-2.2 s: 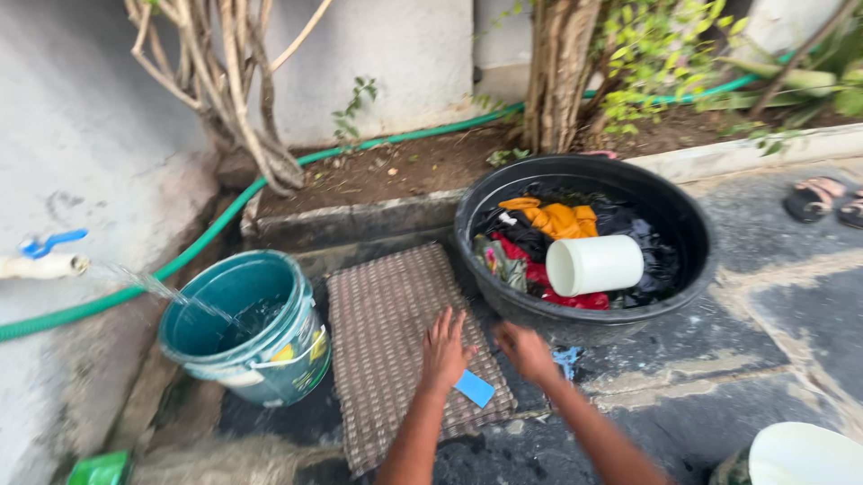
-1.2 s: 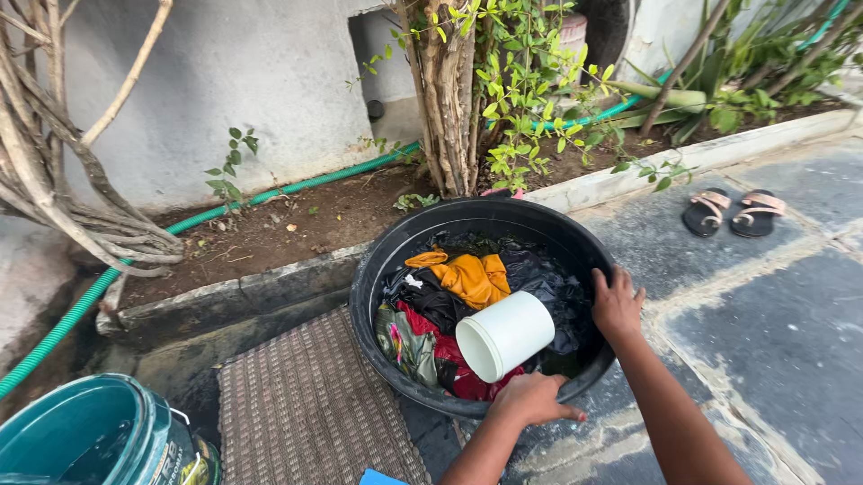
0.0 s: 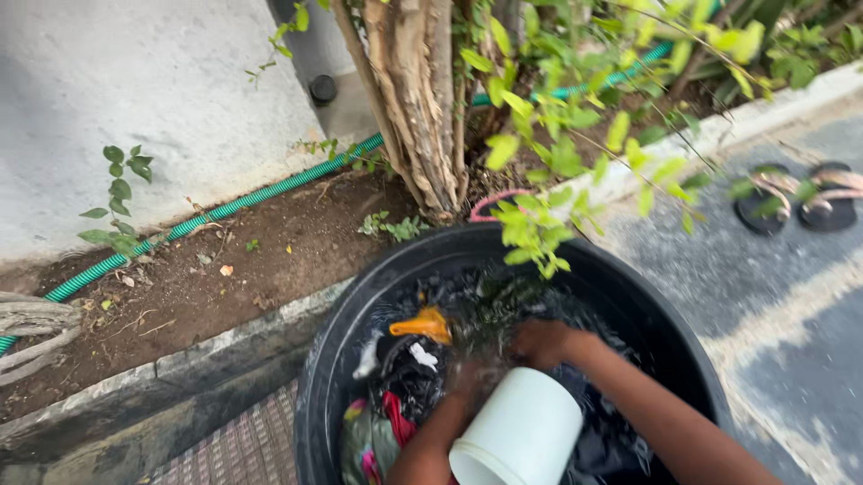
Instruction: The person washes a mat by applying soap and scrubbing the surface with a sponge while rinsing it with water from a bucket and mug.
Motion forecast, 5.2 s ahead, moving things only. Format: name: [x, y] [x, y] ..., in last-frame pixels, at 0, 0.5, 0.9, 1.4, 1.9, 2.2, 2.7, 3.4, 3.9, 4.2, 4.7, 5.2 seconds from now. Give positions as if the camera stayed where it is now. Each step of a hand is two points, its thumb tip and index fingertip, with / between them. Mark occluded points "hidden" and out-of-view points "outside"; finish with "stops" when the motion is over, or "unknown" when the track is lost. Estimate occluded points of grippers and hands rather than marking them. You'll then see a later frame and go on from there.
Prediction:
white plastic mug: [519, 431] [519, 431] [519, 431] [519, 431] [519, 431] [519, 431] [519, 431] [519, 431] [519, 431] [519, 431] [522, 420] [407, 432]
pink and black scrub brush: [499, 205] [499, 205] [498, 209] [493, 224] [499, 217] [520, 214] [535, 324] [483, 419] outside outside outside outside
left hand: [506, 405]/[497, 361] [510, 361]/[502, 327] [512, 346]/[504, 316] [511, 343]/[504, 319] [503, 339]/[499, 320] [508, 346]/[504, 328] [497, 367]/[494, 352] [444, 455]/[455, 425] outside outside outside outside
right hand: [523, 370]/[519, 358] [517, 197]/[504, 180] [520, 210]/[498, 184] [511, 238]/[498, 212] [510, 232]/[512, 209] [541, 230]/[540, 208] [554, 347]/[544, 304] [516, 411]/[487, 341] outside outside outside outside

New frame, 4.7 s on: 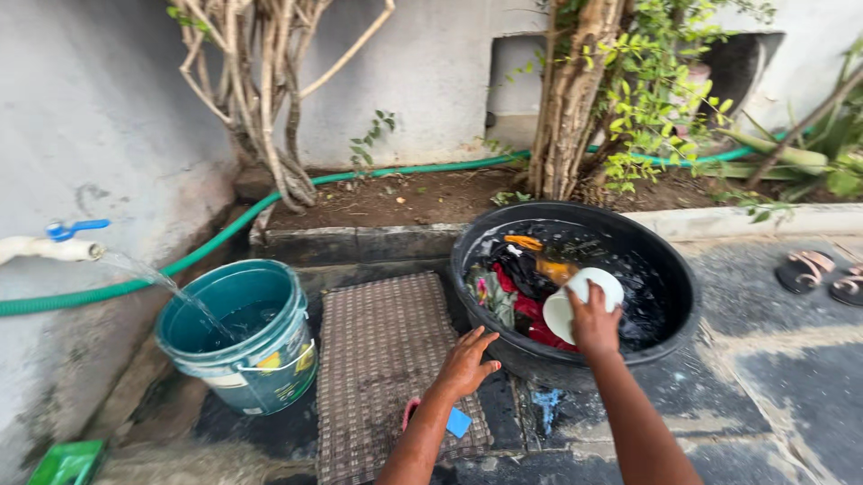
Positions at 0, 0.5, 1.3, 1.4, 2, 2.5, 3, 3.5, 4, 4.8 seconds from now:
white plastic mug: [583, 303] [517, 273] [232, 295] [241, 303] [279, 353] [277, 354] [272, 302] [361, 355] [336, 388] [390, 430]
pink and black scrub brush: [410, 414] [410, 414] [410, 414] [410, 414] [410, 414] [410, 414] [410, 414] [410, 414] [410, 414] [443, 431]
left hand: [499, 367]/[496, 333] [486, 338]/[494, 282] [224, 299]/[219, 288] [229, 305]/[224, 295] [267, 327]/[260, 325] [261, 358]/[264, 345] [254, 313]/[257, 309] [346, 336]/[357, 316] [316, 393]/[316, 384] [381, 429]/[380, 421]
right hand: [579, 317]/[570, 290] [551, 262]/[544, 246] [272, 365]/[257, 334] [268, 361]/[254, 331] [263, 310]/[267, 304] [266, 306]/[273, 287] [343, 332]/[342, 316] [406, 327]/[401, 333] [392, 375]/[395, 353] [446, 469]/[441, 416]

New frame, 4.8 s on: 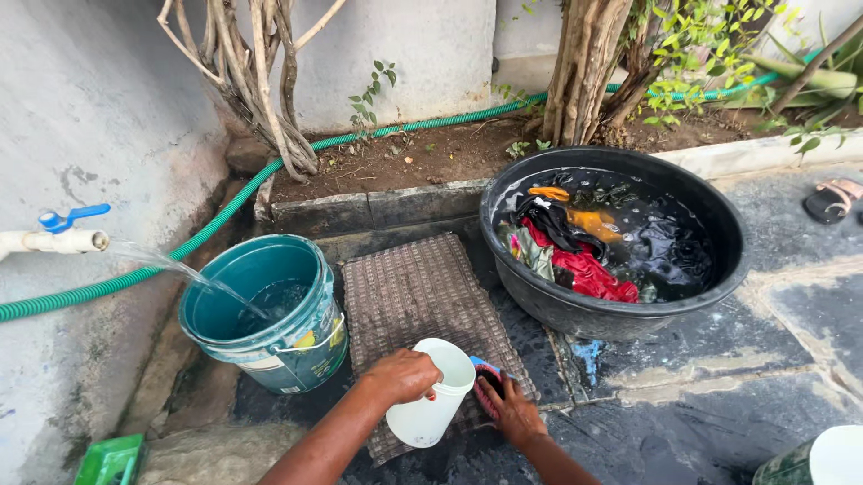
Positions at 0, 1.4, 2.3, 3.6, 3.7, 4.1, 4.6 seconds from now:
white plastic mug: [430, 393] [457, 420] [396, 420] [403, 454] [410, 447] [398, 406] [467, 367]
pink and black scrub brush: [489, 391] [577, 371] stops
blue soap bar: [484, 365] hidden [450, 365] [423, 381] [428, 358] [471, 309] hidden
left hand: [430, 397]/[427, 388] [471, 402]/[476, 390] [412, 378]/[414, 360] [407, 415]/[409, 410] [413, 405]/[413, 403] [403, 385]/[401, 371] [439, 300]/[449, 310]
right hand: [491, 425]/[480, 375] [477, 368]/[473, 367] [439, 315]/[437, 342] [418, 368]/[416, 373] [421, 358]/[421, 356] [462, 305]/[474, 275] [460, 310]/[461, 296]

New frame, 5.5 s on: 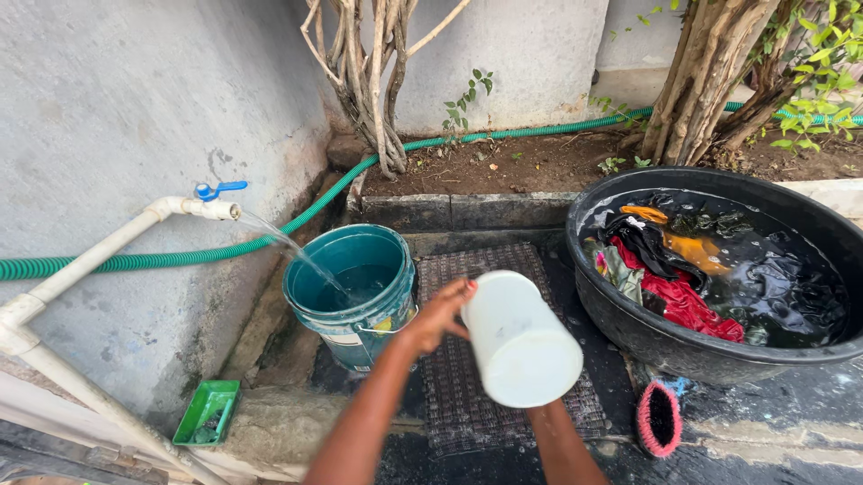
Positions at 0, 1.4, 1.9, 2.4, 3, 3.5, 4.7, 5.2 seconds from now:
white plastic mug: [520, 339] [364, 300] [380, 299] [382, 308] [368, 286] [402, 300] [434, 378] [381, 394]
blue soap bar: hidden [466, 340] [478, 340] [481, 340] [492, 351] [489, 354] [511, 391] [499, 390]
left hand: [474, 283]/[484, 294] [363, 294]/[359, 283] [375, 285]/[382, 272] [379, 306]/[376, 297] [364, 292]/[367, 281] [396, 280]/[405, 257] [437, 369]/[442, 359] [376, 421]/[378, 413]
right hand: [524, 329]/[511, 321] [460, 316]/[457, 311] [472, 317]/[469, 311] [475, 319]/[483, 311] [477, 333]/[483, 316] [484, 326]/[481, 320] [501, 357]/[500, 355] [480, 381]/[495, 370]

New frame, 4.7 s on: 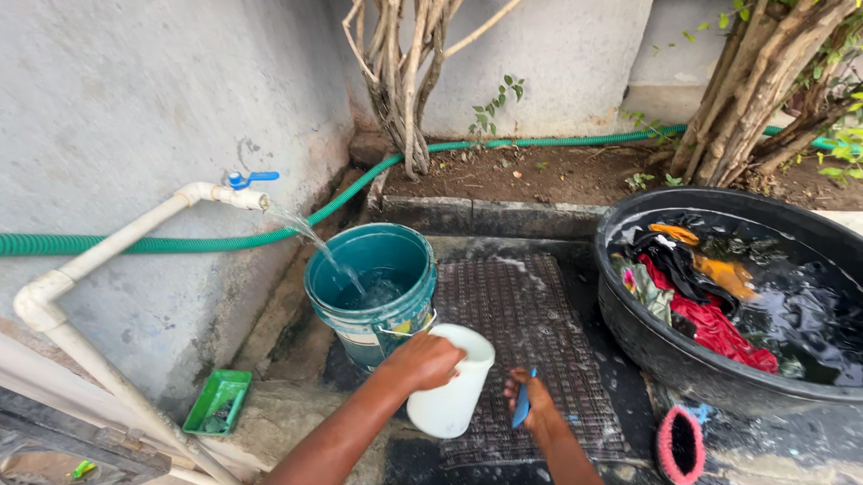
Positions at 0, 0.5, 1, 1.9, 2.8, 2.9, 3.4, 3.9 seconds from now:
white plastic mug: [450, 381] [391, 393] stops
blue soap bar: [523, 400] [509, 398] [462, 414] [499, 388] [472, 402] [518, 396] [457, 404] [572, 408]
left hand: [456, 373]/[461, 363] [386, 421]/[388, 412] [460, 456]/[451, 432] [452, 454]/[438, 434] [452, 459]/[437, 436] [446, 458]/[436, 438] stops
right hand: [514, 365]/[513, 363] [491, 387]/[506, 377] [461, 431]/[453, 408] [450, 420]/[451, 396] [477, 428]/[466, 409] [519, 413]/[513, 405] [449, 426]/[451, 405] [563, 413]/[566, 392]

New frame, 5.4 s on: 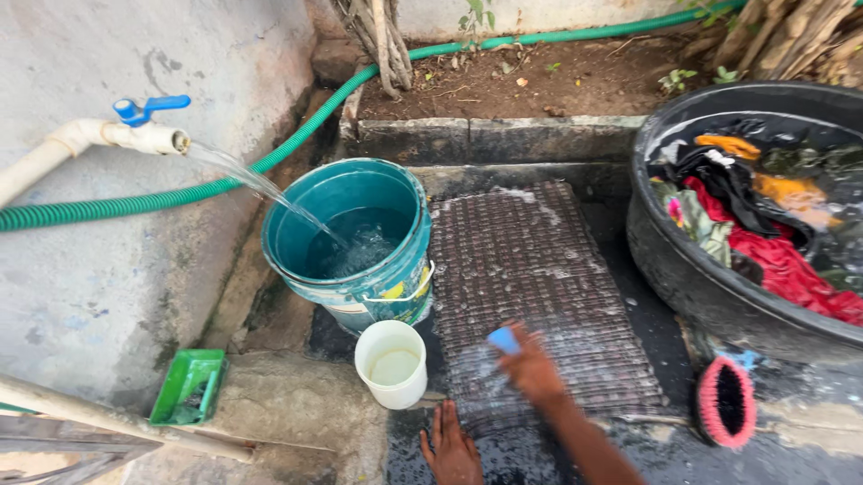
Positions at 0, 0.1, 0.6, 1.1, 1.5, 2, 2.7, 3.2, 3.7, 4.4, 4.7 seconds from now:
blue soap bar: [504, 341] [541, 318] [454, 317] [447, 370] [458, 366] [530, 301] [555, 309] [569, 290] [570, 376] [575, 299] [575, 386]
brown woven mat: [533, 303] [533, 303] [533, 303] [533, 303] [533, 303] [533, 303] [533, 303] [526, 298] [522, 337] [520, 329] [520, 329]
left hand: [458, 435]/[446, 405] [461, 431]/[450, 402] [470, 438]/[454, 408] [471, 437]/[441, 407] [470, 434]/[446, 404] [456, 431]/[439, 405] [499, 434]/[480, 399] [567, 410]/[579, 391] [530, 460]/[530, 448] [528, 414]/[511, 390] [529, 413]/[512, 385]
right hand: [502, 357]/[495, 337] [529, 331]/[528, 310] [443, 336]/[443, 307] [451, 390]/[440, 368] [444, 351]/[446, 319] [512, 316]/[516, 295] [558, 340]/[559, 316] [558, 315]/[570, 281] [582, 397]/[573, 368] [566, 313]/[567, 289] [541, 402]/[541, 372]

